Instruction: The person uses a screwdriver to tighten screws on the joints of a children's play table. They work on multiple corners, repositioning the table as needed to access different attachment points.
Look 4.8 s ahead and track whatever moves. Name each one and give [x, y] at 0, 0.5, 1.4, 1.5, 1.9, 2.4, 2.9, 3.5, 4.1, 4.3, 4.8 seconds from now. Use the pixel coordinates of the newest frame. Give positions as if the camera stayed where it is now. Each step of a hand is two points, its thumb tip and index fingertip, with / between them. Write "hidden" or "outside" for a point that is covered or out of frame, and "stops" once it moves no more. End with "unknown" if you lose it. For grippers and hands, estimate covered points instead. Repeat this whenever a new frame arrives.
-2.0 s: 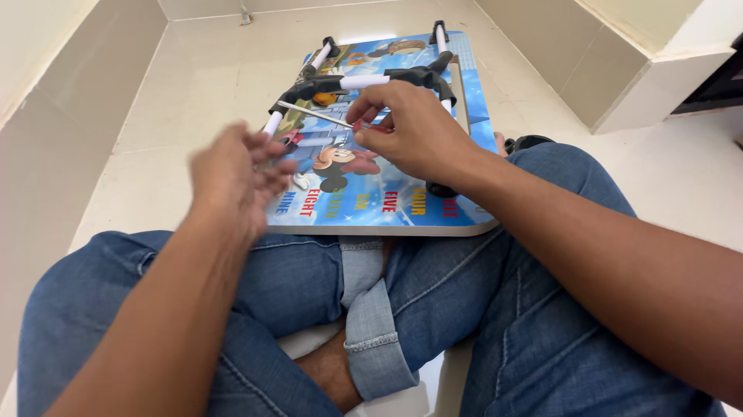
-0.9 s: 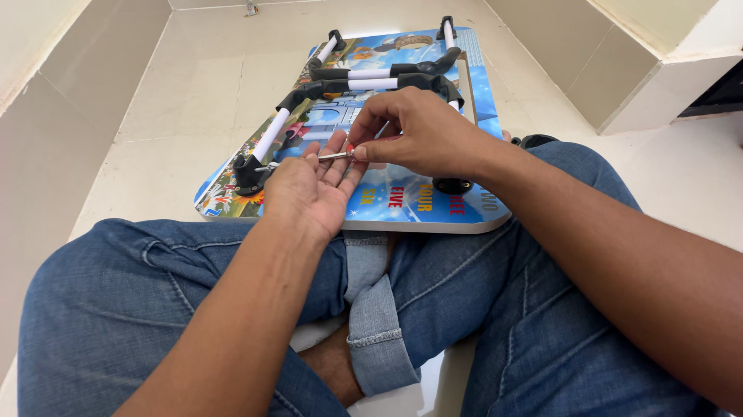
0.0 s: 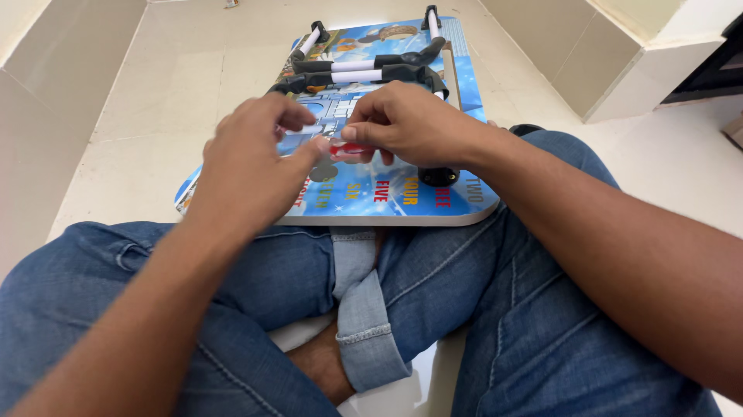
red-handled screwdriver: [337, 149] [343, 144] [341, 145] [342, 147] [350, 142] [342, 145] [341, 147] [343, 145] stops
left hand: [327, 135]/[305, 115] [355, 152]/[346, 136] [349, 162]/[336, 131] [352, 163]/[334, 130] [349, 147]/[344, 138] [347, 151]/[334, 140] [354, 161]/[335, 134] [357, 164]/[333, 134] [350, 158]/[335, 135] stops
right hand: [347, 134]/[353, 144] [357, 158]/[361, 121] [353, 158]/[351, 115] [356, 153]/[350, 113] [351, 157]/[348, 117] [355, 148]/[353, 125] [358, 137]/[356, 126] [354, 136]/[351, 110] [356, 138]/[353, 111] [364, 127]/[364, 110] [364, 128]/[364, 115]

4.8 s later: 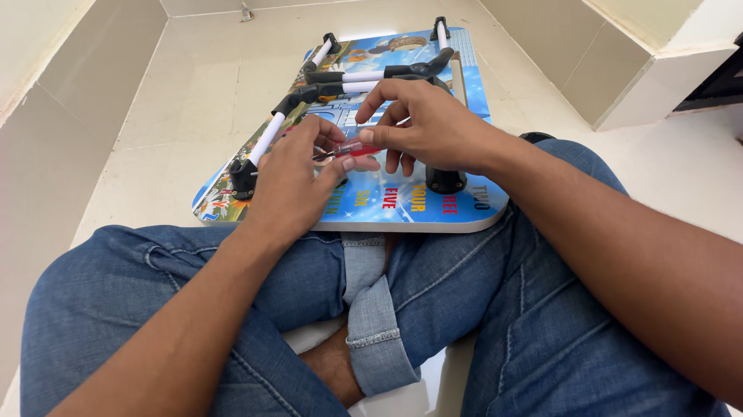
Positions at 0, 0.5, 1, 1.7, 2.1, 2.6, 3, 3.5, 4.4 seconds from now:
left hand: [352, 162]/[335, 142] [352, 159]/[330, 137] [341, 146]/[332, 142] [343, 148]/[334, 139] [352, 162]/[338, 146] [352, 171]/[339, 143] [343, 158]/[336, 145] stops
right hand: [366, 136]/[366, 123] [366, 132]/[365, 120] [364, 150]/[353, 117] [365, 144]/[360, 120] [365, 134]/[367, 135] [363, 146]/[364, 137] [358, 164]/[354, 129] [357, 145]/[357, 132] [361, 155]/[351, 126]

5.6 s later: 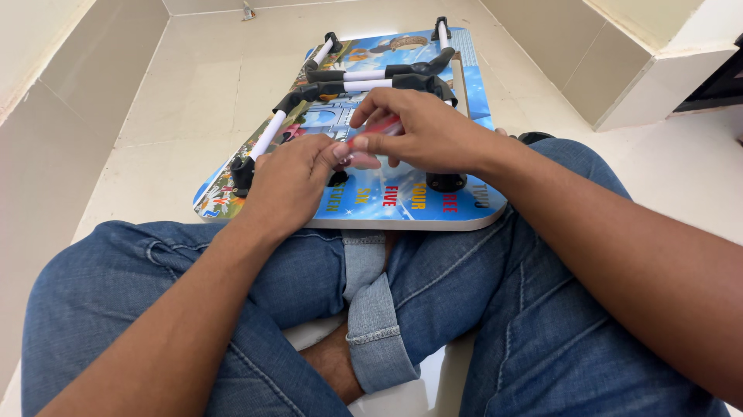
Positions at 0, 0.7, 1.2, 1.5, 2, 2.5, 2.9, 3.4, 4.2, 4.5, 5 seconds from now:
red-handled screwdriver: [348, 145] [352, 148] [352, 150] [353, 151] [351, 150] [348, 156] [352, 154] [346, 161] [347, 158] [355, 165] [348, 158]
left hand: [344, 148]/[339, 157] [348, 155]/[347, 143] [348, 155]/[349, 146] [349, 155]/[349, 146] [345, 153]/[346, 146] [357, 171]/[341, 146] [346, 149]/[339, 157] [362, 177]/[347, 152] [360, 167]/[348, 143] [350, 152]/[344, 158] [358, 171]/[344, 147]
right hand: [359, 146]/[361, 128] [364, 161]/[364, 136] [364, 164]/[364, 137] [366, 162]/[365, 139] [360, 168]/[360, 134] [368, 146]/[367, 146] [359, 168]/[358, 139] [362, 140]/[366, 144] [362, 143]/[366, 139] [370, 190]/[357, 146] [368, 150]/[365, 142]

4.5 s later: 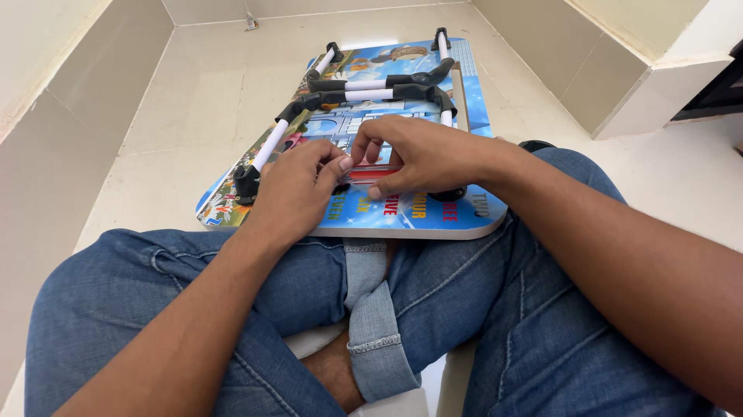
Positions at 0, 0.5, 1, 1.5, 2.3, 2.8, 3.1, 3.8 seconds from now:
left hand: [349, 162]/[343, 168] [357, 181]/[344, 158] [353, 170]/[342, 159] [359, 169]/[351, 157] [366, 178]/[352, 156] [361, 170]/[351, 162] [364, 187]/[349, 160] [351, 163]/[343, 155]
right hand: [369, 200]/[356, 157] [367, 160]/[363, 152] [360, 176]/[361, 145] [361, 151]/[363, 147] [364, 143]/[364, 147] [369, 177]/[369, 157] [366, 164]/[370, 160] [358, 178]/[368, 166]

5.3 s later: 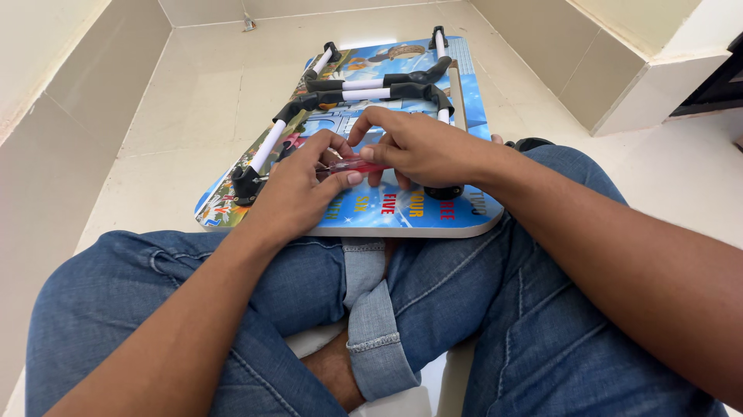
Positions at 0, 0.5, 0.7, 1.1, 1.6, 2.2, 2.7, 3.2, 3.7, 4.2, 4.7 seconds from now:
red-handled screwdriver: [345, 166] [349, 169] [347, 163] [346, 161] [344, 168] [344, 168] [344, 165] [355, 163] [348, 169] [358, 166] [360, 171]
left hand: [359, 179]/[346, 155] [347, 153]/[343, 169] [354, 173]/[342, 161] [355, 163]/[348, 162] [356, 176]/[341, 160] [359, 174]/[346, 159] [359, 174]/[349, 161] [352, 167]/[346, 158] [359, 180]/[349, 164] [362, 173]/[351, 155] [352, 169]/[349, 167]
right hand: [361, 154]/[355, 143] [364, 179]/[367, 155] [360, 166]/[366, 164] [358, 174]/[365, 151] [364, 162]/[363, 161] [360, 161]/[367, 160] [365, 162]/[371, 161] [360, 173]/[366, 164] [365, 189]/[365, 151] [362, 172]/[373, 166] [363, 192]/[362, 155]

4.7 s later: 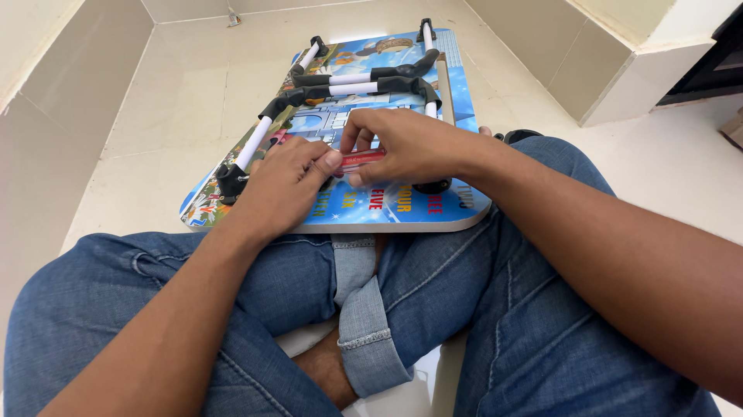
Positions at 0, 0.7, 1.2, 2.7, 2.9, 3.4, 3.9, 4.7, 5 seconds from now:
red-handled screwdriver: [345, 162] [331, 165] [337, 168] [328, 161] [330, 156] [335, 160] [328, 158] [341, 159] [342, 160]
left hand: [336, 161]/[334, 159] [345, 175]/[332, 154] [333, 156]/[327, 155] [343, 167]/[333, 154] [339, 160]/[332, 151] [331, 140]/[327, 169] [338, 163]/[331, 149] [337, 156]/[337, 157] [337, 156]/[336, 160]
right hand: [347, 184]/[346, 146] [339, 174]/[348, 158] [351, 178]/[356, 153] [342, 171]/[350, 146] [350, 186]/[344, 140] [342, 173]/[350, 150] [337, 143]/[350, 151] [349, 169]/[356, 154] [350, 171]/[358, 158]

